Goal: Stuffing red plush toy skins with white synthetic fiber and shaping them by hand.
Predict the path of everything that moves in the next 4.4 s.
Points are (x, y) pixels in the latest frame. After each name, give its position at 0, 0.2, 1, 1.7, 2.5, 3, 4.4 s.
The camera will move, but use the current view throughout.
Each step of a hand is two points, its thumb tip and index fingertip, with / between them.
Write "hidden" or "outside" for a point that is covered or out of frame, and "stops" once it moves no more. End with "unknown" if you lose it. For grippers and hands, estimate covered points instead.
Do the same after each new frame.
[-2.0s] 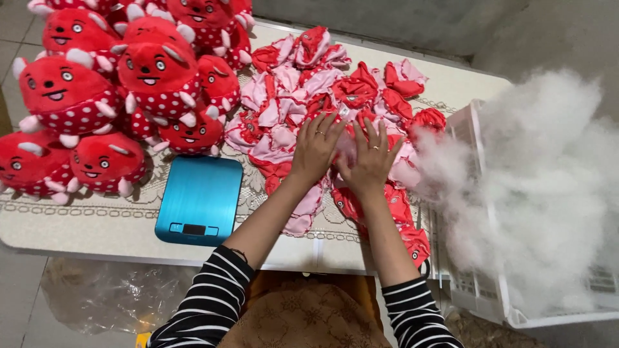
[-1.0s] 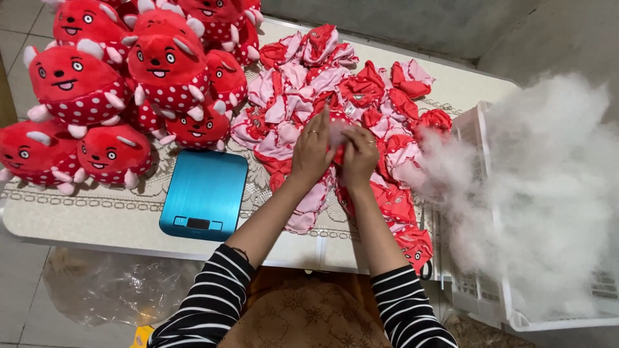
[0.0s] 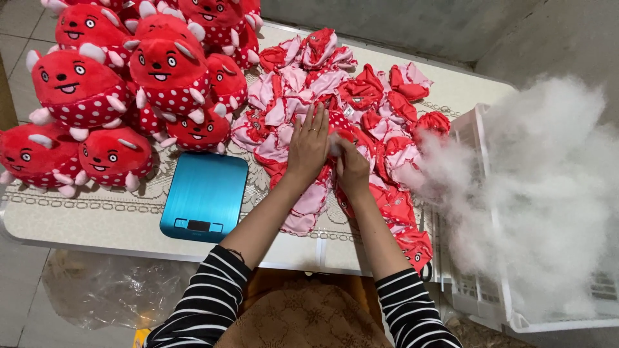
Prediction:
left hand: (329, 136)/(328, 111) (330, 137)/(330, 114) (321, 142)/(322, 122) (327, 143)/(329, 126) (323, 149)/(329, 128) (316, 144)/(333, 118) (322, 156)/(335, 138)
right hand: (343, 154)/(340, 142) (333, 140)/(341, 128) (324, 149)/(329, 118) (328, 128)/(331, 111) (331, 138)/(337, 108) (334, 144)/(340, 107) (352, 134)/(347, 108)

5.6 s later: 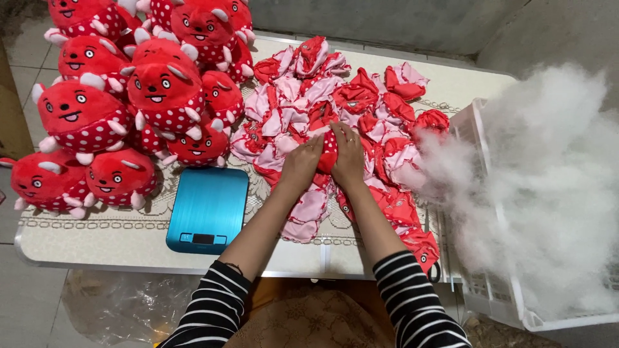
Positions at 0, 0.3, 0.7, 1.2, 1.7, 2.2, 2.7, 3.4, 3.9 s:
left hand: (313, 153)/(323, 136) (316, 157)/(326, 140) (323, 155)/(336, 137) (323, 151)/(324, 139) (328, 152)/(330, 150) (312, 151)/(330, 137) (325, 160)/(332, 142) (383, 157)/(392, 135) (397, 170)/(413, 148)
right hand: (328, 148)/(330, 122) (339, 145)/(332, 128) (340, 147)/(341, 119) (327, 164)/(329, 144) (334, 152)/(334, 152) (340, 152)/(336, 140) (335, 158)/(334, 149) (387, 150)/(392, 137) (421, 176)/(435, 153)

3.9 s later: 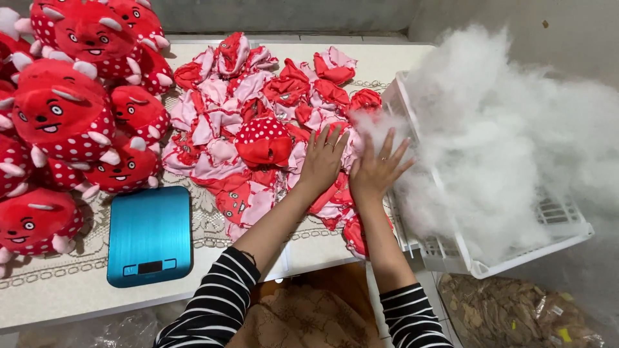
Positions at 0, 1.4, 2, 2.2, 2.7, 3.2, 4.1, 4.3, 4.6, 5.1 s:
tuft of white fiber: (372, 133) (350, 141) (306, 141) (285, 139) (272, 134) (267, 149) (265, 151) (264, 152) hidden hidden
left hand: (337, 158)/(347, 133) (342, 140)/(342, 138) (295, 134)/(297, 129) (279, 141)/(283, 135) (265, 152)/(254, 122) (260, 147)/(246, 125) (269, 153)/(260, 130) (260, 149)/(250, 126) (261, 147)/(252, 125) (270, 164)/(267, 131)
right hand: (359, 159)/(367, 135) (349, 158)/(351, 133) (307, 145)/(306, 121) (286, 143)/(284, 117) (269, 145)/(261, 130) (267, 161)/(261, 158) (278, 150)/(271, 130) (263, 153)/(263, 139) (263, 154)/(262, 146) (267, 137)/(269, 125)

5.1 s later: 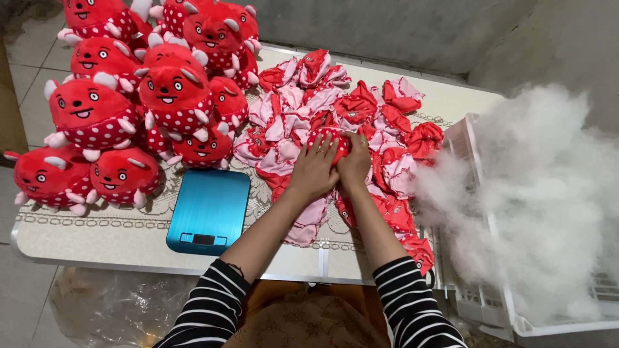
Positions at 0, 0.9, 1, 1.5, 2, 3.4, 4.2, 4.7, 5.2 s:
tuft of white fiber: hidden hidden hidden hidden hidden hidden (433, 177) (444, 166) (431, 174)
left hand: (334, 171)/(338, 140) (333, 173)/(335, 154) (323, 172)/(334, 143) (319, 166)/(330, 153) (315, 159)/(326, 139) (332, 168)/(341, 152) (335, 162)/(330, 156) (400, 178)/(415, 157) (413, 174)/(414, 170)
right hand: (337, 145)/(342, 135) (336, 148)/(332, 130) (335, 151)/(334, 128) (336, 148)/(332, 127) (327, 159)/(328, 128) (343, 148)/(351, 143) (341, 161)/(338, 153) (423, 190)/(438, 169) (416, 195)/(437, 169)

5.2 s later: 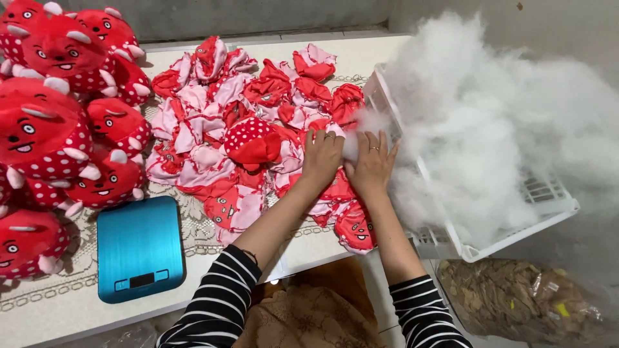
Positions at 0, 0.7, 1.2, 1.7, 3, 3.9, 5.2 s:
tuft of white fiber: (356, 141) (351, 145) (337, 143) (327, 142) (246, 146) hidden hidden
left hand: (338, 147)/(339, 142) (340, 148)/(338, 149) (323, 134)/(324, 135) (324, 138)/(323, 128) (242, 140)/(224, 117) (245, 145)/(238, 125) (246, 148)/(246, 126)
right hand: (349, 166)/(359, 135) (361, 147)/(358, 144) (367, 153)/(368, 143) (319, 147)/(326, 119) (251, 162)/(249, 139) (255, 142)/(250, 128) (257, 136)/(258, 128)

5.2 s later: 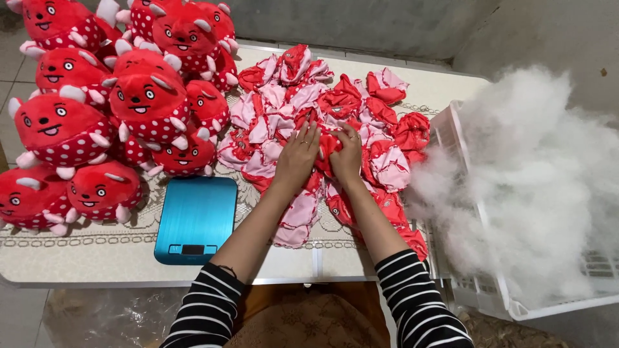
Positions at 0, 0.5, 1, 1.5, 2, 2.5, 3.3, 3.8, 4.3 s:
red polka-dot plush toy skin: (325, 146) (321, 143) (310, 147) (316, 149) (309, 154) (311, 151) (312, 150) (315, 149) (318, 149)
left hand: (314, 150)/(322, 130) (308, 146)/(315, 125) (309, 164)/(314, 145) (313, 170)/(315, 134) (319, 169)/(320, 149) (309, 163)/(317, 145) (313, 167)/(310, 146) (316, 166)/(317, 145) (312, 161)/(317, 146)
right hand: (327, 142)/(329, 134) (334, 152)/(323, 124) (322, 147)/(314, 119) (316, 153)/(317, 131) (315, 142)/(310, 132) (332, 152)/(320, 130) (316, 172)/(316, 148) (317, 162)/(319, 145) (319, 162)/(321, 153)

